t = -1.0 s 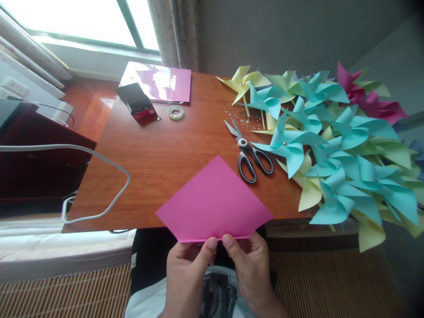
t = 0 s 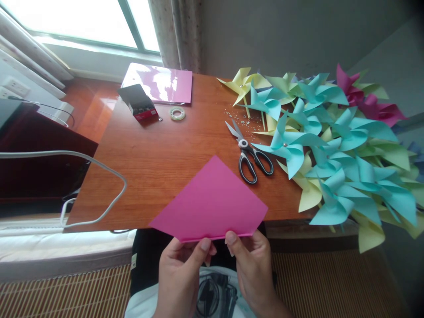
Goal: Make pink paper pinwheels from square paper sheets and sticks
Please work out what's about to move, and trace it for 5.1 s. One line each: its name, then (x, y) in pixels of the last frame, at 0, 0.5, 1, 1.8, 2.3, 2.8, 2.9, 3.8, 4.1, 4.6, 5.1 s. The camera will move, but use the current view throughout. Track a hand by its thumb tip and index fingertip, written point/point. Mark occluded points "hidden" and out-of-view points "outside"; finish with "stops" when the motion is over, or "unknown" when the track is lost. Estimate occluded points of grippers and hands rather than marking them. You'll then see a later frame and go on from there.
pink paper sheet (rolled into a stick): (212, 205) (213, 201) (215, 216) (219, 200) (214, 198) (215, 198) (215, 198) (217, 195) (219, 197) (217, 200) (215, 200)
left hand: (210, 238)/(204, 237) (210, 231)/(204, 231) (209, 232)/(203, 234) (212, 230)/(205, 229) (211, 228)/(203, 226) (209, 226)/(201, 226) (208, 225)/(200, 225) (206, 221)/(197, 218) (198, 219)/(190, 218) (196, 217)/(189, 215) (215, 222)/(205, 218)
right hand: (227, 233)/(227, 231) (226, 234)/(227, 234) (226, 232)/(228, 238) (229, 225)/(230, 232) (227, 228)/(228, 228) (226, 226)/(230, 225) (226, 226)/(231, 222) (236, 222)/(239, 222) (239, 220)/(243, 220) (236, 218)/(241, 220) (235, 214)/(241, 218)

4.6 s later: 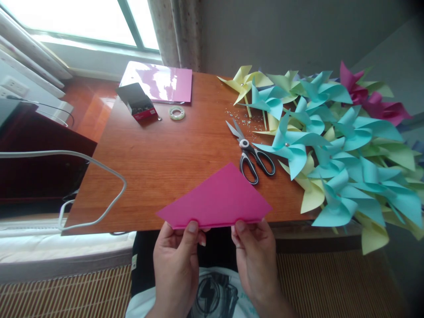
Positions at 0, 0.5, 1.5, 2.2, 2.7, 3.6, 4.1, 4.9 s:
pink paper sheet (rolled into a stick): (218, 201) (216, 202) (214, 201) (217, 203) (214, 203) (230, 201) (228, 195) (220, 194)
left hand: (196, 219)/(190, 217) (216, 225)/(206, 220) (215, 221)/(206, 219) (218, 227)/(208, 221) (212, 221)/(200, 215) (204, 215)/(198, 211) (216, 222)/(207, 213) (210, 208)/(203, 206)
right hand: (238, 220)/(242, 222) (237, 217)/(242, 220) (228, 223)/(233, 216) (231, 219)/(233, 219) (247, 216)/(251, 216) (244, 212)/(248, 211) (244, 210)/(248, 209) (233, 212)/(235, 214)

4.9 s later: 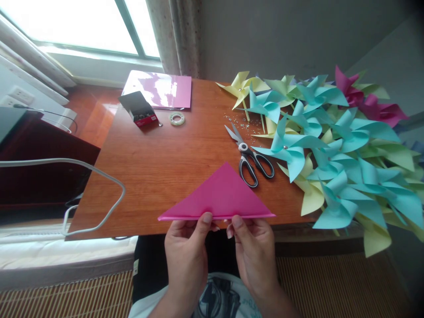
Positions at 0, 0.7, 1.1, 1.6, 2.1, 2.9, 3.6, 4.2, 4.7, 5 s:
pink paper sheet (rolled into a stick): (220, 198) (222, 201) (219, 200) (220, 204) (215, 204) (218, 214) (219, 220) (219, 219) (205, 211) (211, 212)
left hand: (210, 212)/(203, 210) (216, 218)/(207, 211) (210, 210)/(202, 207) (218, 220)/(211, 214) (213, 213)/(207, 209) (216, 217)/(207, 220) (221, 223)/(212, 224) (221, 221)/(213, 221) (209, 209)/(201, 209) (213, 210)/(206, 206)
right hand: (232, 215)/(235, 218) (236, 209)/(237, 214) (230, 217)/(234, 215) (232, 211)/(236, 209) (228, 215)/(231, 208) (227, 218)/(231, 216) (231, 213)/(234, 220) (233, 217)/(235, 227) (270, 218)/(244, 216) (240, 212)/(230, 216)

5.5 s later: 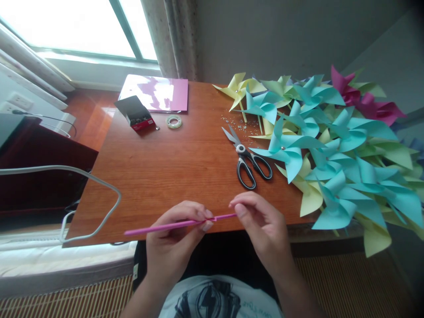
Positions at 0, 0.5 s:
pink paper sheet (rolled into a stick): (202, 222) (224, 235)
left hand: (209, 223)/(206, 224) (215, 256)/(224, 253)
right hand: (236, 209)/(231, 216) (226, 220)/(220, 230)

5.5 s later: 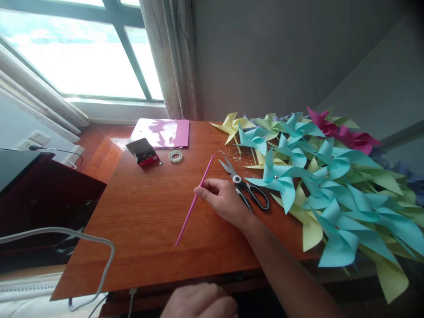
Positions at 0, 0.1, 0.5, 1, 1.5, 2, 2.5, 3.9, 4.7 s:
pink paper sheet (rolled into a stick): (198, 193) (197, 193) (198, 193) (196, 196) (195, 196) (196, 196) (195, 197) (179, 198) (190, 201)
small roll of clear tape: (176, 156) (176, 156) (176, 156) (176, 156) (176, 156) (176, 156) (176, 156) (169, 158) (203, 200)
right hand: (192, 189)/(199, 198) (192, 190)/(199, 199) (192, 190)/(198, 199) (192, 193)/(197, 200) (190, 196)/(194, 199) (192, 196)/(196, 199) (191, 195)/(196, 199) (170, 163)/(173, 160) (220, 197)/(214, 197)

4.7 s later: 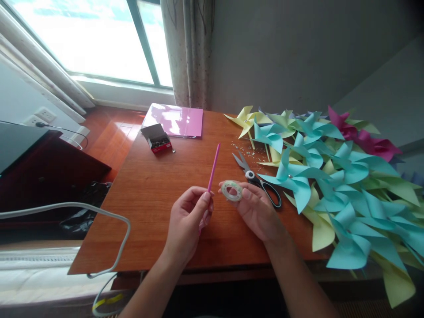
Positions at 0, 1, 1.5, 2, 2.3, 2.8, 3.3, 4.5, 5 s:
pink paper sheet (rolled into a stick): (209, 191) (217, 193) (218, 195) (220, 195) (220, 195) (219, 195) (220, 195) (219, 195) (224, 191)
small roll of clear tape: (232, 191) (230, 195) (225, 197) (227, 199) (226, 198) (225, 197) (226, 199) (225, 200) (228, 201)
left hand: (213, 194)/(212, 199) (219, 202)/(219, 195) (218, 203)/(222, 194) (218, 205)/(224, 196) (218, 204)/(224, 196) (218, 205)/(224, 197) (217, 204)/(223, 196) (220, 205)/(222, 191) (219, 206)/(225, 193)
right hand: (241, 190)/(233, 189) (232, 198)/(233, 197) (225, 198)/(224, 192) (227, 199)/(226, 194) (227, 198)/(226, 193) (226, 198)/(224, 193) (226, 198)/(224, 195) (222, 202)/(223, 196) (221, 202)/(226, 196)

